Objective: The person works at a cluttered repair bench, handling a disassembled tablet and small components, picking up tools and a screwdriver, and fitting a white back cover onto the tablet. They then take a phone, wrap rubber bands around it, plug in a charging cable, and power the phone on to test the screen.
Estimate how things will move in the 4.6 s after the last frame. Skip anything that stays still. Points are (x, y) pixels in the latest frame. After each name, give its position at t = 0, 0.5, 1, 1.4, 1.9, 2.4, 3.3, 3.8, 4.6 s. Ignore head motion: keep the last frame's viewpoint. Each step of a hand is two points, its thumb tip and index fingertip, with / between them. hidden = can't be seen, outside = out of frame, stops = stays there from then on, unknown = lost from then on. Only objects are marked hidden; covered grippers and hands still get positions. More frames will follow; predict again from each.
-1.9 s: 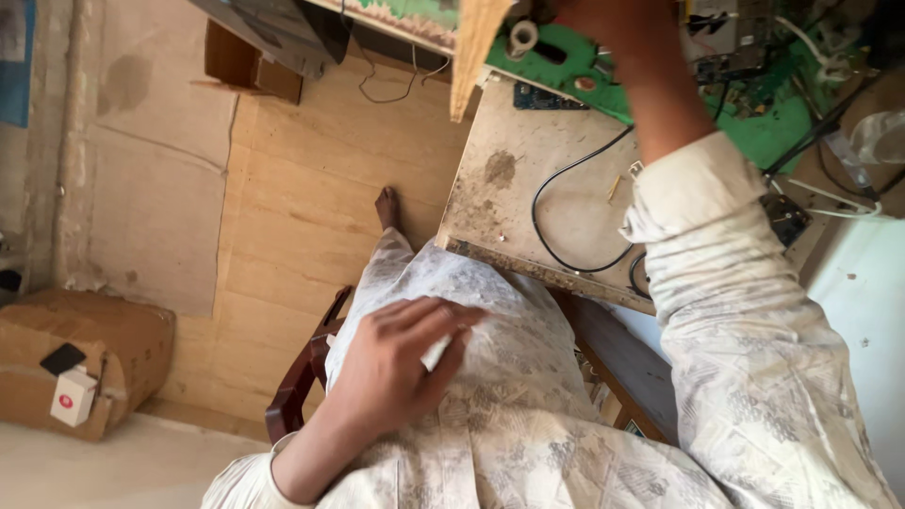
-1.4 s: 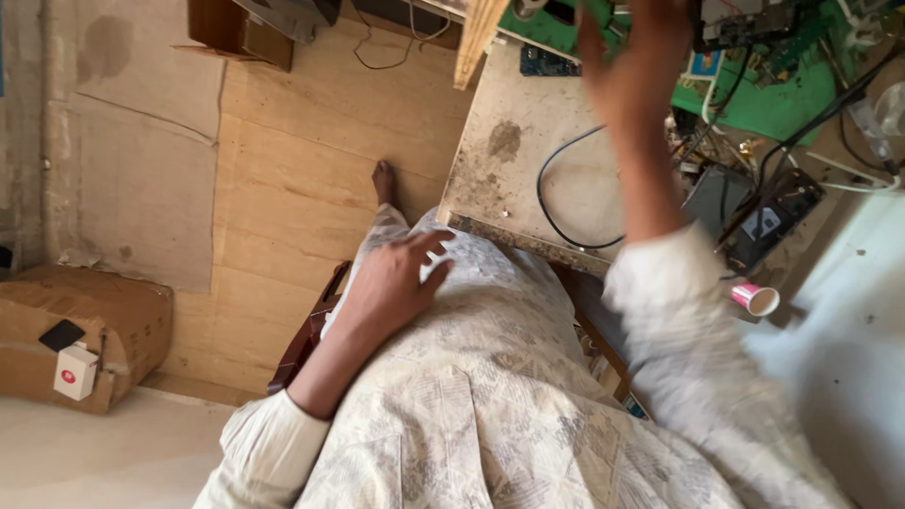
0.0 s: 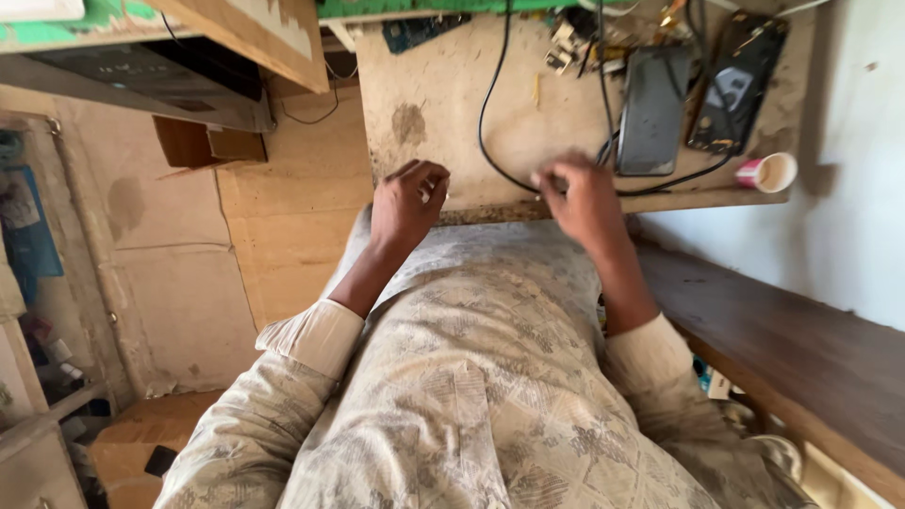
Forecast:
dark red plastic chair: (344, 406) (344, 406) (344, 406) (344, 406) (344, 406) (344, 406) (344, 406) (344, 406) (381, 451)
left hand: (443, 182)/(443, 178) (419, 179)/(420, 168) (451, 86)/(407, 35) (431, 106)/(409, 74) (368, 250)/(367, 236) (255, 291)/(251, 282) outside outside (240, 451)/(234, 454)

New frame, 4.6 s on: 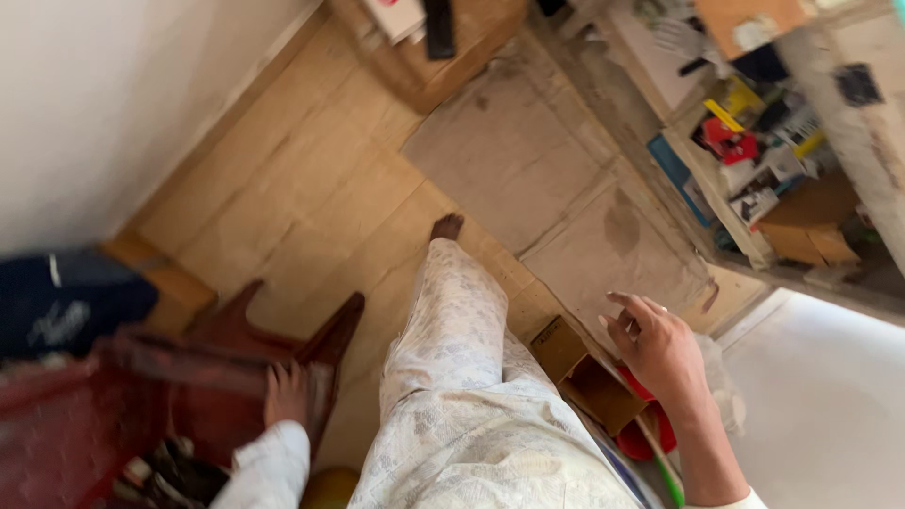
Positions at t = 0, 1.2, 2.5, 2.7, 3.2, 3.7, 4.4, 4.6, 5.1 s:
dark red plastic chair: (198, 396) (350, 280) hidden hidden hidden hidden hidden hidden hidden
white phone battery: hidden outside outside outside outside outside (599, 78) (583, 72) (571, 22)
left hand: (302, 388)/(308, 352) (367, 281)/(359, 271) (404, 165)/(389, 163) (399, 158)/(389, 157) (455, 94)/(458, 83) (550, 127)/(558, 127) (587, 83)/(592, 93) (569, 82)/(574, 89) (557, 38)/(557, 44)
right hand: (605, 322)/(609, 298) (675, 294)/(691, 279) (646, 181)/(651, 173) (666, 93)/(679, 80) unknown

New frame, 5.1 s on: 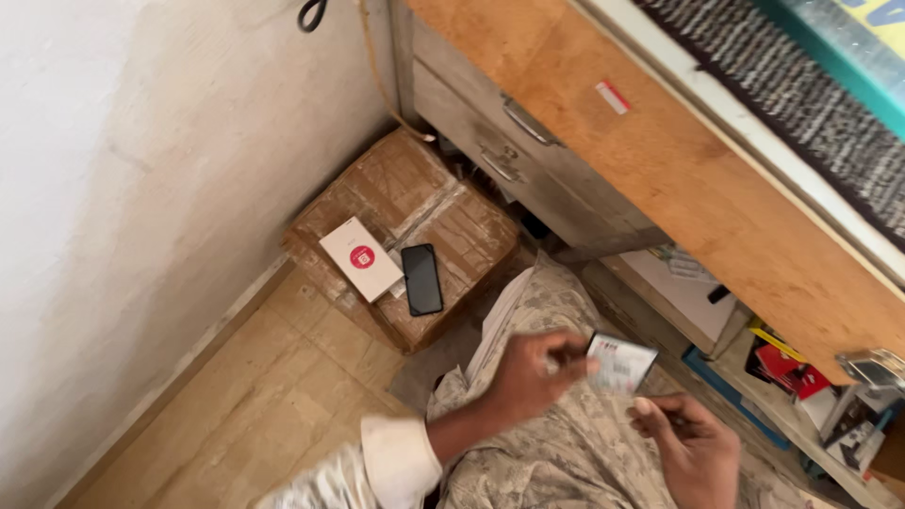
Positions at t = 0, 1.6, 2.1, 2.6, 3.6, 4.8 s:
right hand: (648, 406)/(645, 409) (670, 469)/(674, 465) (652, 476)/(658, 466) (659, 477)/(667, 469) (718, 500)/(726, 499) outside

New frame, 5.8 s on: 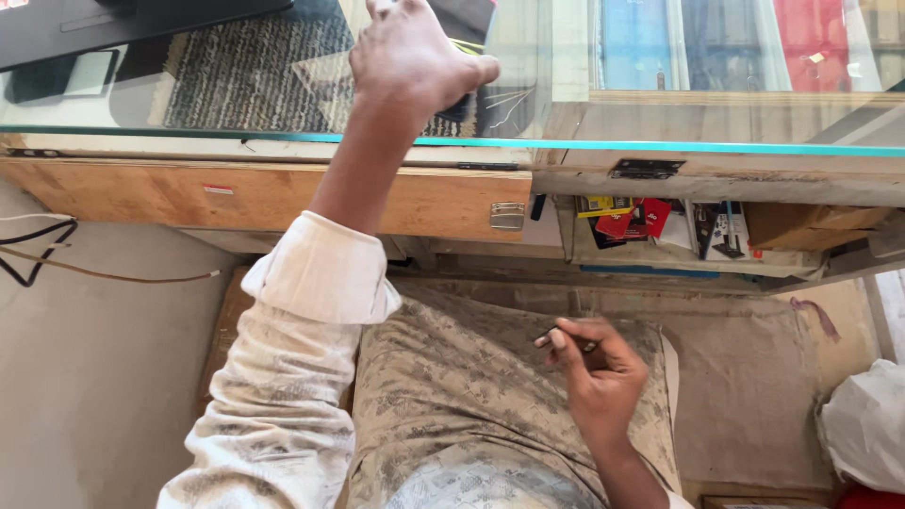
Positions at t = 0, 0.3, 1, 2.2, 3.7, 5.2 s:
smartphone wrapped in rubber bands: (460, 42) (449, 60) (491, 466) (483, 474) stops
small dark SIM tray: (549, 339) (588, 333) (529, 431) (521, 455) (519, 469) hidden
left hand: (484, 71)/(409, 22) (469, 99)/(406, 19) (458, 495)/(493, 450) (457, 496)/(486, 455) stops
right hand: (560, 336)/(561, 326) (611, 321)/(610, 316) (531, 418)/(533, 407) (531, 444)/(534, 436) (528, 483)/(530, 471) (536, 491)/(538, 466)

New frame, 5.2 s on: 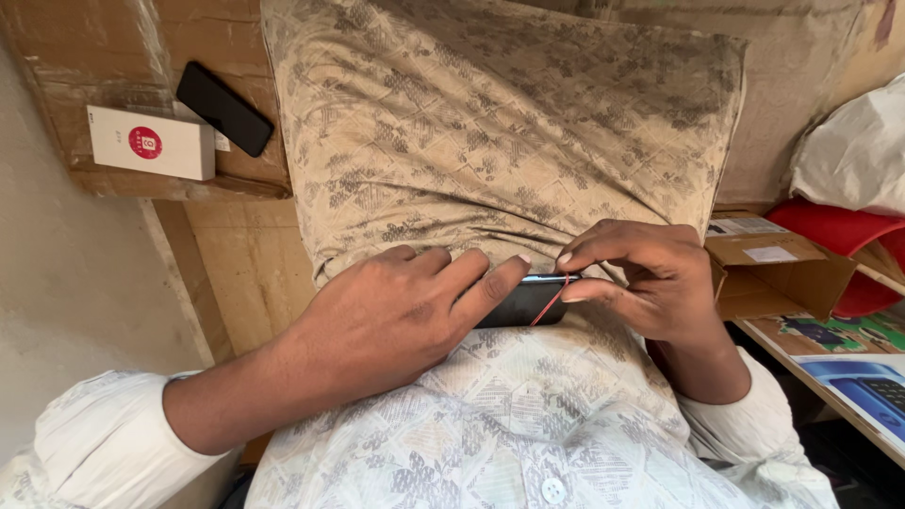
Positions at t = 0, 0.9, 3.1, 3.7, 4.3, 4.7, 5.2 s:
smartphone wrapped in rubber bands: (509, 301) (489, 279) (503, 189) (455, 118) (453, 99) (435, 103) (332, 102)
left hand: (459, 312)/(506, 258) (451, 319)/(524, 223) (484, 254)/(496, 98) (465, 202)/(406, 9) (422, 188)/(334, 30) (353, 195)/(305, 48) (258, 228)/(244, 70)
right hand: (568, 296)/(573, 265) (574, 230)/(569, 221) outside (577, 126)/(578, 84) (507, 129)/(498, 103) (501, 97)/(495, 69) (385, 133)/(388, 1)

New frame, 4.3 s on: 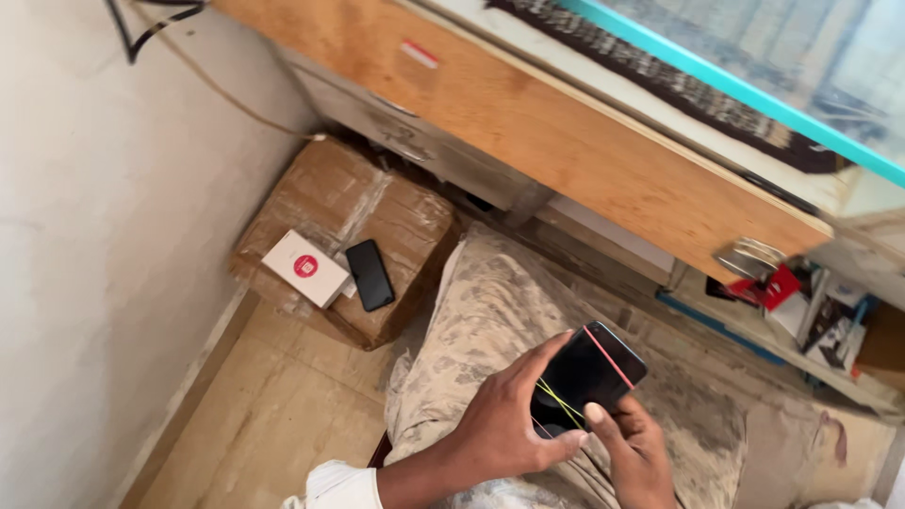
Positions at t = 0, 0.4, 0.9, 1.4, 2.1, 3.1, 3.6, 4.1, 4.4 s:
smartphone wrapped in rubber bands: (583, 382) (574, 380) (531, 355) (549, 352) (536, 362) (570, 376) (594, 387) (584, 370) (567, 348)
left hand: (580, 438)/(561, 329) (549, 423)/(537, 326) (490, 415)/(498, 319) (477, 388)/(501, 324) (480, 367)/(509, 338) (528, 376)/(549, 374) (560, 391)/(576, 392) (548, 376)/(568, 374) (531, 361)/(555, 355)
right hand: (594, 412)/(589, 390) (601, 391)/(596, 369) (536, 381)/(569, 315) (520, 385)/(566, 314) (528, 402)/(581, 348) (544, 419)/(619, 366) (558, 435)/(620, 372) (549, 414)/(614, 359) (538, 391)/(596, 332)

